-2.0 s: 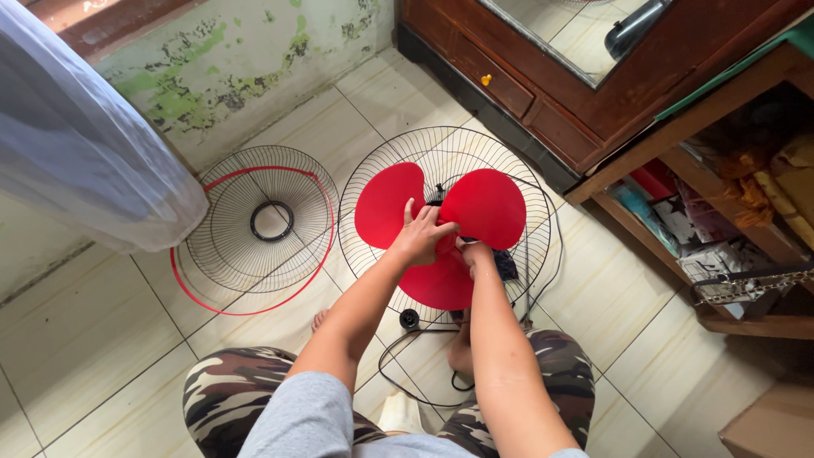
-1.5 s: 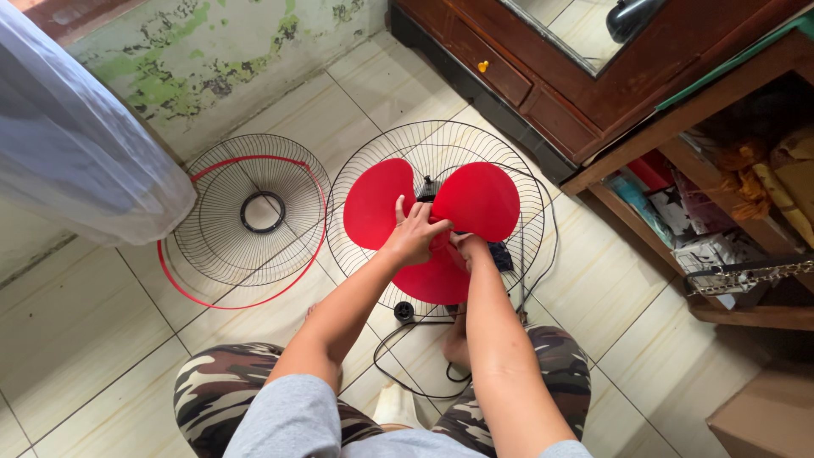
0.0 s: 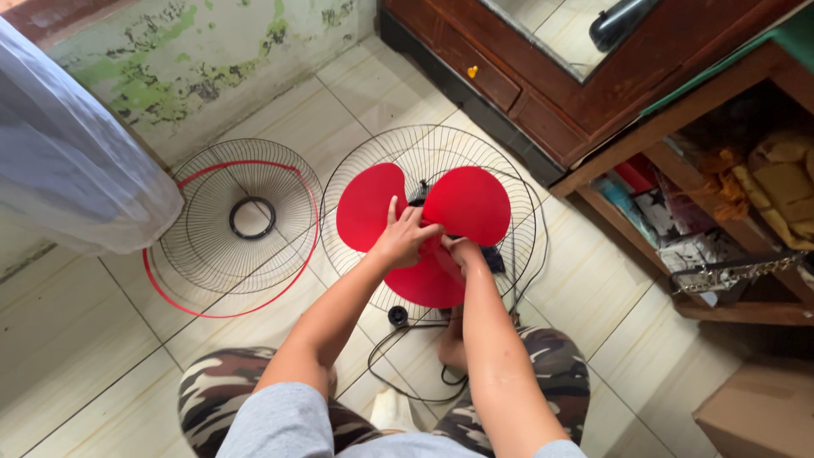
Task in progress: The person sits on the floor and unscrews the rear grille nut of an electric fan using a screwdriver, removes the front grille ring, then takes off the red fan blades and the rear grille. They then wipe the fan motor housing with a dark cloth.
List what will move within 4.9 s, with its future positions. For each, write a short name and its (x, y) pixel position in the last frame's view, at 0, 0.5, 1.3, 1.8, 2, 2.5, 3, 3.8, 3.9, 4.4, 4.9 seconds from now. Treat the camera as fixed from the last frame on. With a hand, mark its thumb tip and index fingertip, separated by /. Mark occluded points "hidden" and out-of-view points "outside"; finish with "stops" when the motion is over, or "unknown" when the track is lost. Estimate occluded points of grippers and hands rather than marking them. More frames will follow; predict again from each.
red three-blade fan propeller: (425, 234) (423, 236) (436, 226) (441, 228) (441, 231) (449, 231) (449, 224) (440, 227) stops
black wire rear fan grille: (429, 219) (429, 219) (438, 210) stops
left hand: (418, 253)/(441, 229) (346, 229)/(312, 225) (351, 232)/(358, 232) (352, 231)/(362, 235) (353, 232)/(362, 234) (355, 231)/(364, 233) (361, 242)/(339, 232) (420, 252)/(419, 227) (424, 242)/(426, 230) (441, 226)/(452, 200) (445, 220)/(443, 190)
right hand: (436, 227)/(437, 236) (444, 235)/(451, 236) (439, 250)/(433, 205) (430, 251)/(444, 211) (436, 255)/(445, 215) (435, 250)/(460, 213) (432, 242)/(462, 203) (431, 247)/(447, 203) stops

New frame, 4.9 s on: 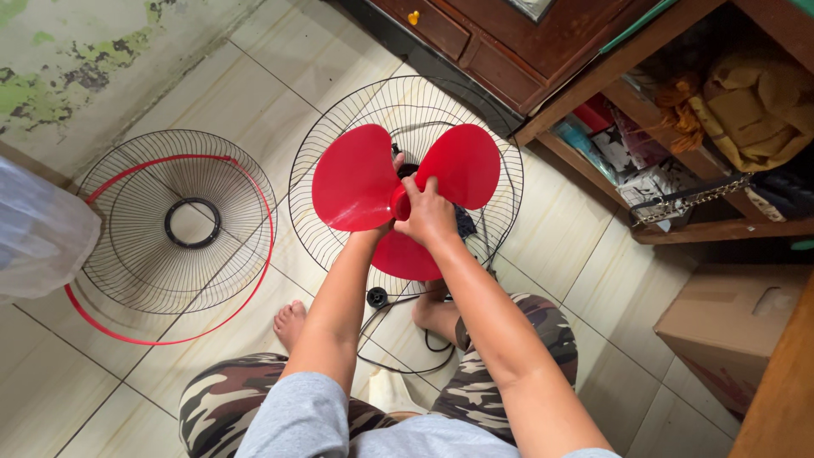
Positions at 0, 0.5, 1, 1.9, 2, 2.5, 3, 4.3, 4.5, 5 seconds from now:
red three-blade fan propeller: (404, 201) (411, 197) (409, 192) (405, 193) (404, 191) (389, 192) (388, 194) (372, 213) (365, 223) (362, 228)
black wire rear fan grille: (406, 182) (407, 179) (403, 175) (405, 177) (417, 196) stops
left hand: (408, 190)/(401, 158) (418, 185)/(407, 156) (412, 191)/(406, 157) (399, 197)/(394, 191) (380, 212)/(365, 197) (410, 191)/(362, 149) (422, 193)/(352, 152) (384, 195)/(370, 201) (370, 209)/(355, 216) (343, 134)/(327, 92)
right hand: (400, 224)/(408, 175) (394, 225)/(415, 170) (408, 219)/(413, 168) (403, 216)/(408, 166) (400, 217)/(404, 164) (425, 201)/(413, 199) (409, 207)/(399, 195) (373, 219)/(384, 197) (371, 233)/(376, 214) (359, 242)/(362, 222)

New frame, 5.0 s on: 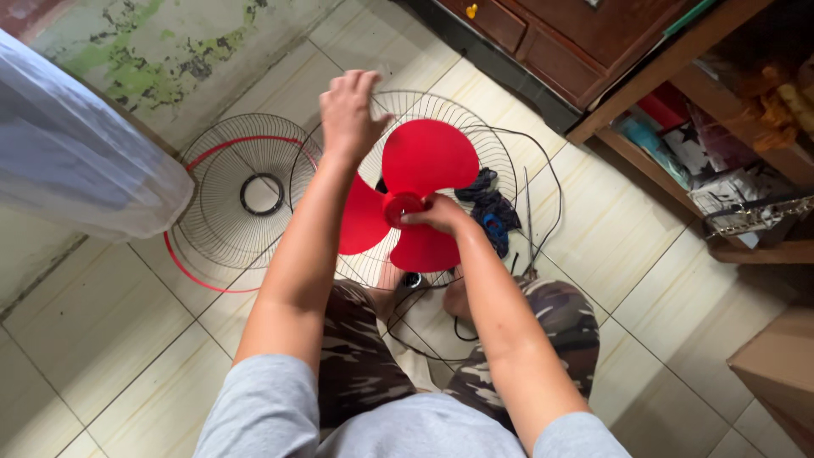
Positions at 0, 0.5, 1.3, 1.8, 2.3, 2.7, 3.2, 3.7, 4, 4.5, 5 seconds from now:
red three-blade fan propeller: (404, 210) (399, 212) (400, 227) (400, 230) (399, 219) (397, 210) (405, 198) (407, 189) (405, 193) (411, 189) (418, 190)
black wire rear fan grille: (402, 188) (398, 195) (394, 199) (394, 199) (393, 196) (393, 186) (400, 178) (402, 173) (405, 174) (405, 176) (411, 175)
black fan motor with stand: (384, 187) hidden hidden hidden (365, 187) (366, 168) stops
left hand: (392, 117)/(379, 77) (403, 122)/(382, 112) (396, 127)/(374, 118) (396, 131)/(376, 122) (392, 121)/(372, 105) (306, 171)/(275, 159) (307, 233)/(299, 226) (373, 235)/(366, 213) (398, 205)/(388, 183) (412, 177)/(399, 145) (415, 185)/(403, 147)
right hand: (400, 222)/(407, 205) (390, 221)/(410, 192) (388, 233)/(408, 212) (393, 238)/(416, 223) (395, 222)/(409, 210) (408, 213)/(417, 204) (395, 231)/(394, 178) (390, 210)/(404, 161) (399, 214)/(403, 164) (403, 215)/(406, 165) (409, 214)/(421, 164)

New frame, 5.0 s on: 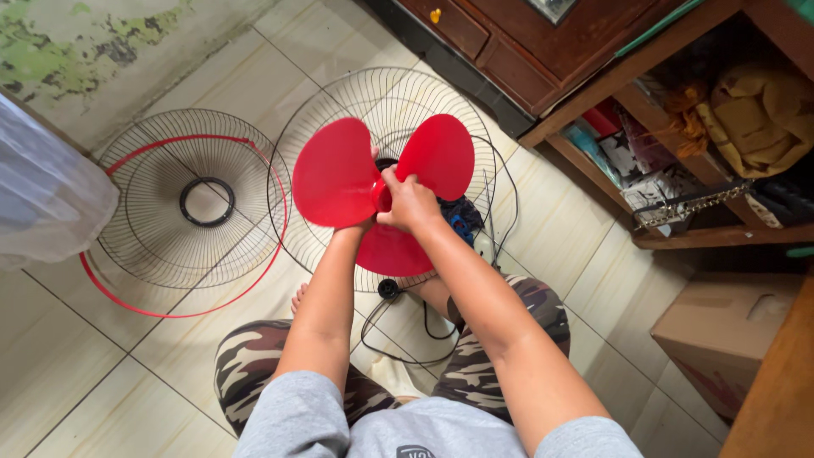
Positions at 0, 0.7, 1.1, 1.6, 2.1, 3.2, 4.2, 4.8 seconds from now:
red three-blade fan propeller: (387, 193) (386, 191) (446, 149) (424, 171) (271, 126) (207, 244) stops
left hand: (386, 189)/(373, 149) (393, 171)/(381, 140) (395, 173)/(381, 138) (300, 135)/(320, 130) (146, 192)/(138, 167) (195, 214)/(155, 207) (275, 178)/(274, 166) (273, 173)/(273, 162)
right hand: (379, 218)/(390, 167) (381, 215)/(386, 165) (437, 185)/(449, 122) (418, 208)/(439, 124) (371, 182)/(403, 108) (399, 194)/(400, 163) (362, 188)/(385, 158) (388, 199)/(363, 189)

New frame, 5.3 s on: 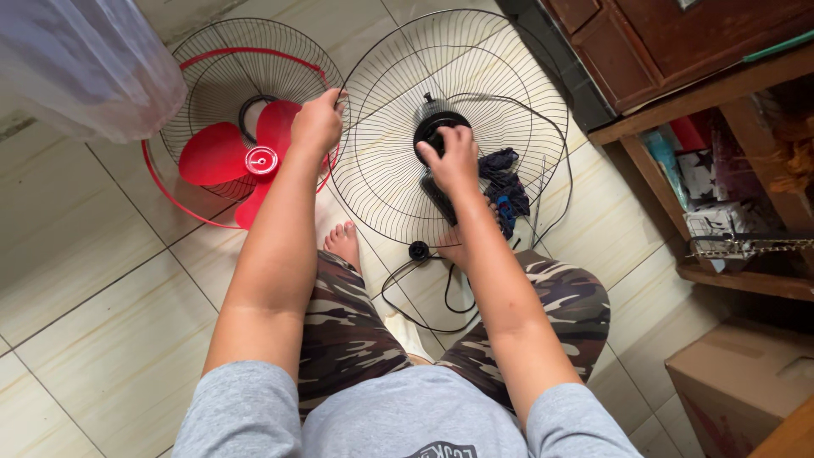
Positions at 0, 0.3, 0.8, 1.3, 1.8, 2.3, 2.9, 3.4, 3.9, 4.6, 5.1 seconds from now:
black wire rear fan grille: (448, 129) (449, 128) (448, 127) (449, 128) (451, 128) (450, 127) (450, 127) (449, 128) (449, 131) (448, 82) (361, 32)
black lobed grille nut: (440, 142) (442, 140) (442, 139) (442, 138) (442, 139) (443, 141) (447, 143) (446, 139) (441, 147) (414, 292) (424, 257)
left hand: (343, 104)/(343, 93) (344, 106)/(345, 93) (344, 103)/(344, 91) (344, 103)/(344, 92) (346, 104)/(345, 91) (345, 107)/(344, 93) (344, 106)/(343, 92) (344, 104)/(343, 91) (364, 93)/(355, 102) (300, 28)/(320, 47) (243, 72)/(274, 71)
right hand: (418, 141)/(437, 129) (405, 141)/(416, 140) (411, 133)/(424, 137) (421, 125)/(435, 126) (442, 115)/(446, 124) (440, 112)/(440, 122) (463, 104)/(449, 118) (436, 125)/(459, 125) (430, 152)/(439, 129) (413, 291)/(403, 284) (501, 184)/(501, 181)

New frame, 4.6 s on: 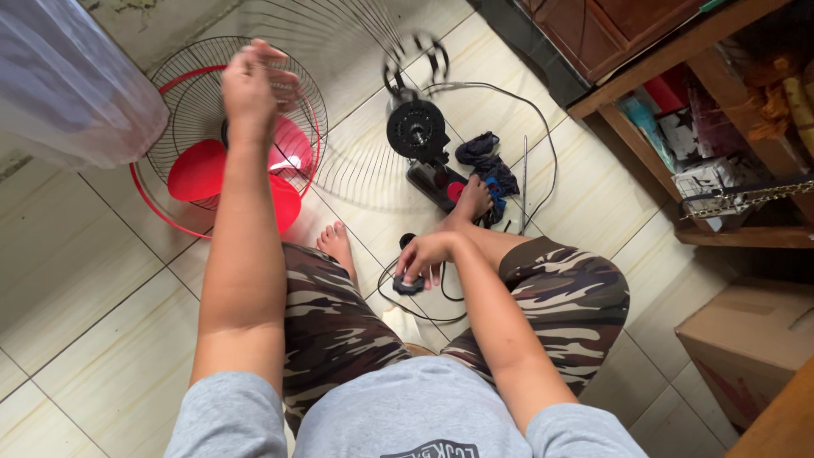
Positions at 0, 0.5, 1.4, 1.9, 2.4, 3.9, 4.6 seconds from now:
black wire rear fan grille: (410, 71) (320, 34) (259, 93) (258, 113) (266, 107) stops
black lobed grille nut: (408, 284) (415, 248) (436, 263) stops
dark navy and blue cloth: (492, 170) (492, 170) (492, 170) (489, 167) (488, 162) (438, 106) (412, 106)
left hand: (257, 36)/(281, 53) (210, 85)/(242, 82) (169, 115)/(192, 131) (167, 165)/(170, 182) (204, 109)/(192, 123) (466, 153)/(471, 87) (443, 161)/(390, 126)
right hand: (405, 282)/(396, 277) (481, 167)/(481, 164) (449, 179)/(456, 173) (467, 173)/(483, 168) (485, 157)/(494, 156) (495, 109)/(466, 94) (429, 133)/(405, 109)

